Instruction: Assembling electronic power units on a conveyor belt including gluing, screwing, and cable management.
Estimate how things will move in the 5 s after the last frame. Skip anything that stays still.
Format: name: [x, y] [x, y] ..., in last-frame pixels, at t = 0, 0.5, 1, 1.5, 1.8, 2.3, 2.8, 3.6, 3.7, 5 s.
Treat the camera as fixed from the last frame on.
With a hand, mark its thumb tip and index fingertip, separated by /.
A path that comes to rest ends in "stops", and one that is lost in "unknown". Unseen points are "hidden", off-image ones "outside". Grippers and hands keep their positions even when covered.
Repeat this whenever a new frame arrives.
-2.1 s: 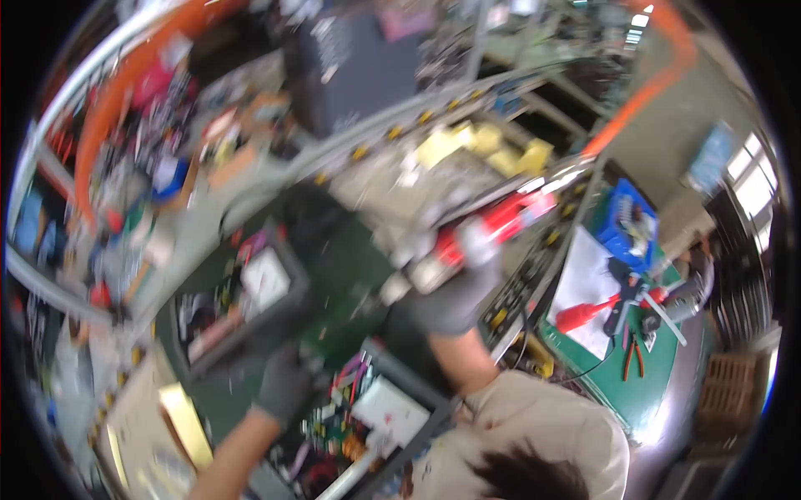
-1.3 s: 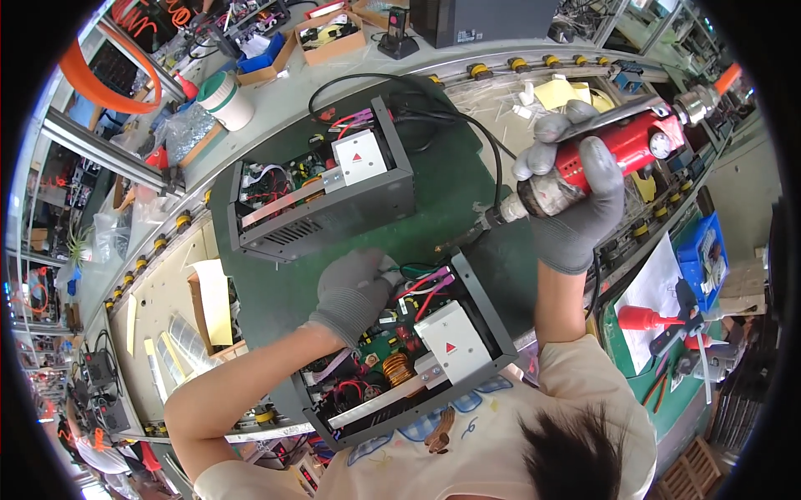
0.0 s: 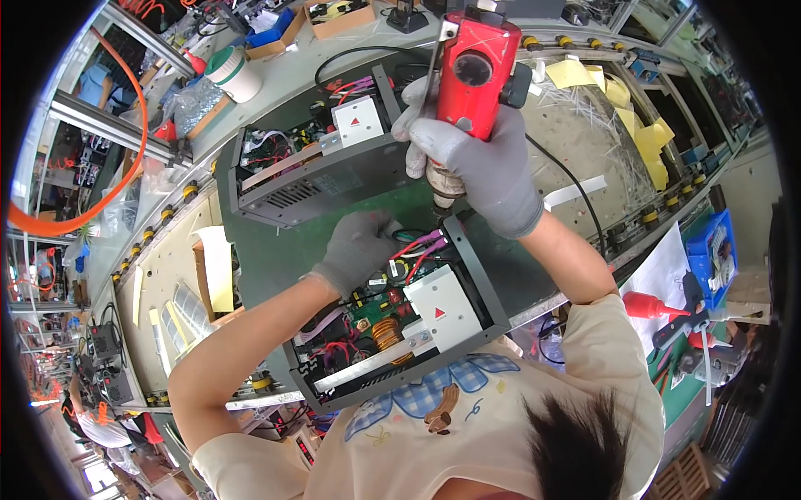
red pneumatic screwdriver: [471, 100] [459, 110] [452, 129] [429, 131] [422, 118] [389, 158] [394, 168] [390, 155] [432, 99] hidden
open gray power unit: [394, 319] [395, 319] [394, 318] [396, 319] [395, 320] [395, 320] [392, 318] [394, 314] [398, 311] [381, 327]
left hand: [394, 242]/[391, 234] [391, 242]/[393, 233] [396, 241]/[391, 232] [398, 239]/[393, 229] [398, 239]/[395, 226] [401, 236]/[399, 224] [389, 243]/[396, 232] [393, 240]/[398, 224] [389, 245]/[391, 232] [197, 189]/[218, 201]
right hand: [422, 129]/[408, 102] [414, 148]/[401, 116] [403, 179]/[391, 131] [387, 187]/[380, 148] [387, 185]/[369, 140] [355, 223]/[368, 187] [366, 235]/[361, 184] [366, 211]/[357, 162] [376, 154]/[364, 113] [391, 85]/[411, 115]

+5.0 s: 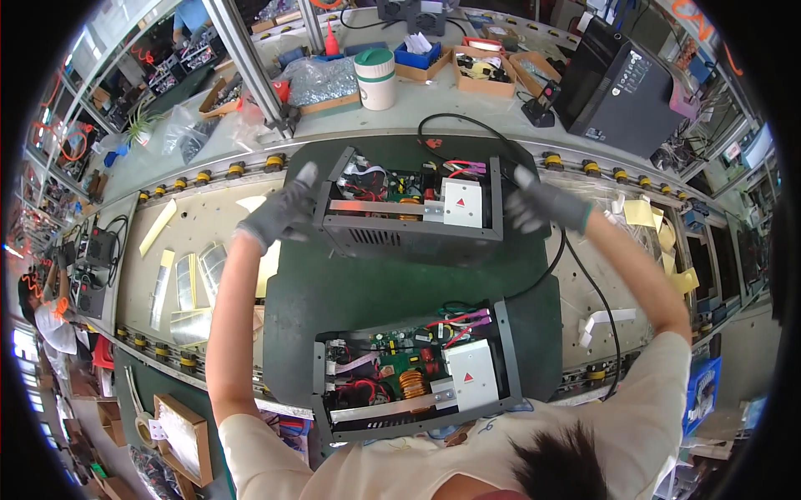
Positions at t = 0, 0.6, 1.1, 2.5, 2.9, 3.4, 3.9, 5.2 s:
open gray power unit: [417, 371] [417, 371] [408, 360] [437, 345] [463, 355] stops
open gray power unit: [413, 206] [411, 228] [416, 231] [416, 231] [417, 227] [429, 235] [468, 208] [477, 207]
left hand: [312, 167]/[315, 189] [302, 206]/[340, 205] [313, 390]/[315, 368] [323, 258]/[336, 242] [316, 255]/[334, 241] [348, 249]/[351, 241] [257, 307]/[252, 295] [167, 424]/[160, 418]
right hand: [514, 172]/[510, 202] [513, 188]/[488, 166] [496, 283]/[498, 298] [527, 295]/[531, 300] [523, 233]/[525, 223] [497, 199]/[493, 185] [527, 164]/[530, 164] [526, 163]/[530, 167]

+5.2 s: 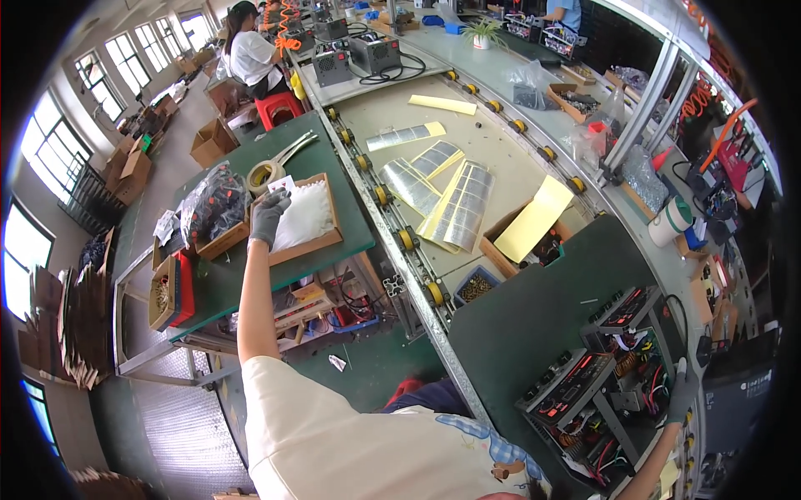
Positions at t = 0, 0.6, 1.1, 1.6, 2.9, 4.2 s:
white zip tie: hidden hidden hidden [647, 321] [665, 315] [651, 321]
left hand: [287, 202]/[285, 192] [258, 154]/[260, 147] [577, 232]/[583, 235] [632, 332]/[636, 325] [610, 324]/[607, 329] [615, 325]/[616, 331]
right hand: [684, 363]/[680, 368] [681, 365]/[676, 373] [692, 360]/[692, 351] [667, 326]/[666, 316] [683, 310]/[682, 302] [671, 305]/[670, 298]

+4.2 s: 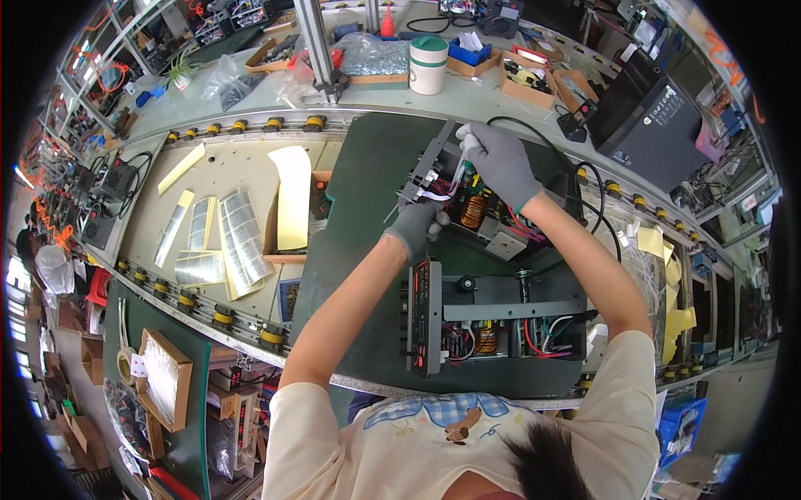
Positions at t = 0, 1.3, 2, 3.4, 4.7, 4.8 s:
open gray power unit: [491, 321] [491, 321] [491, 321] [491, 321] [473, 291] [473, 291]
white zip tie: [458, 175] [436, 194] [441, 186] [455, 181] stops
left hand: [440, 203]/[445, 209] [449, 197]/[441, 189] [452, 196]/[444, 189] [371, 161]/[436, 153] [437, 298]/[441, 300] [436, 301]/[439, 303]
right hand: [470, 139]/[463, 134] [468, 182]/[455, 173] [464, 183]/[453, 176] [446, 261]/[434, 268] [468, 273]/[473, 269] [469, 274]/[474, 270]

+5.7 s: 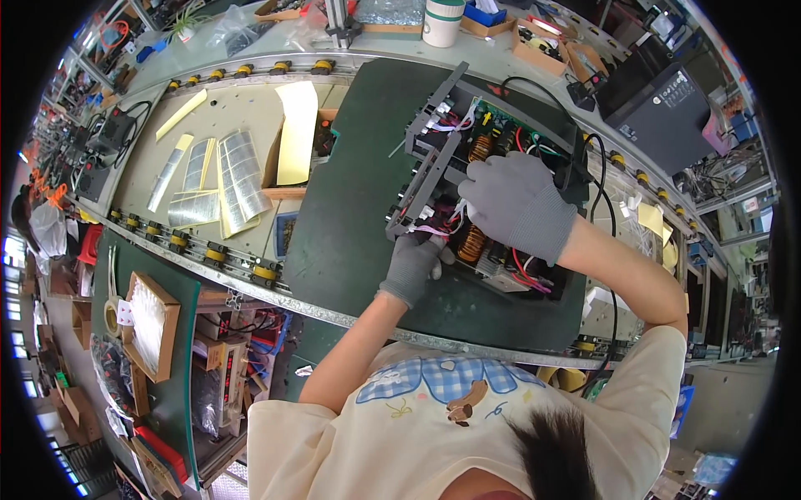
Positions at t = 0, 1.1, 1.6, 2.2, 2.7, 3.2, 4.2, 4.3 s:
open gray power unit: [478, 229] [482, 227] [482, 227] [482, 227] [482, 227] [455, 222] [479, 250] [480, 248]
orange-handled wire cutters: hidden hidden hidden hidden hidden [611, 481] [582, 469] [582, 470]
white zip tie: [458, 212] [449, 229] [452, 227] [449, 230] [448, 261] [454, 284] stops
left hand: [441, 233]/[446, 242] [453, 243]/[442, 226] [453, 238]/[438, 227] [456, 238]/[439, 225] [431, 245]/[424, 230] [374, 221]/[376, 200] [372, 274]/[383, 218] [372, 270]/[384, 215]
right hand: [482, 205]/[485, 202] [468, 220]/[458, 214] [471, 219]/[455, 212] [464, 230]/[452, 218] [475, 307]/[467, 308] [619, 437]/[623, 433] [576, 471]/[571, 477] [576, 473]/[571, 477]

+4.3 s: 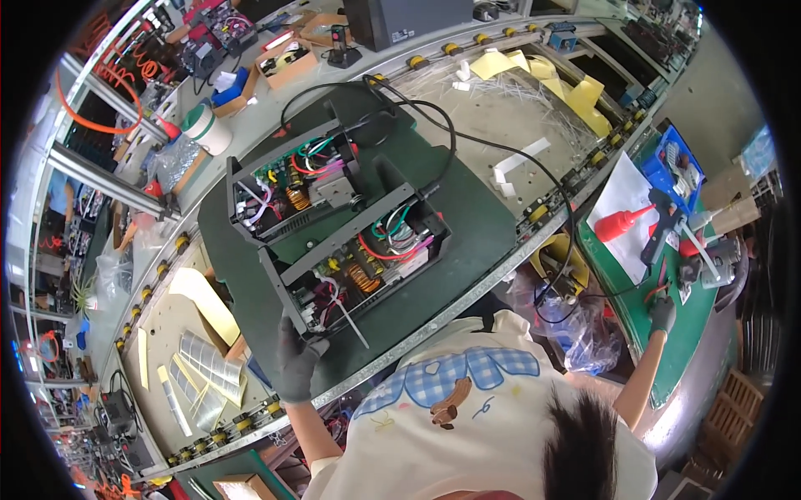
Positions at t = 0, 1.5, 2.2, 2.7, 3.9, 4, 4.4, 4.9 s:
orange-handled wire cutters: [660, 284] [251, 155] [262, 171] [263, 178] hidden hidden [619, 258] hidden
left hand: [322, 347]/[291, 306] [261, 203]/[254, 188] [265, 202]/[265, 197] [270, 206]/[269, 199] [374, 337]/[364, 320] [377, 342]/[368, 327] [420, 78]/[429, 23] [238, 153]/[220, 137]
right hand: [657, 292]/[659, 298] [297, 139]/[268, 129] [300, 163]/[268, 160] [301, 167]/[267, 172] [344, 275]/[335, 272] [359, 265]/[350, 260] [610, 281]/[622, 245] [681, 306]/[695, 305]

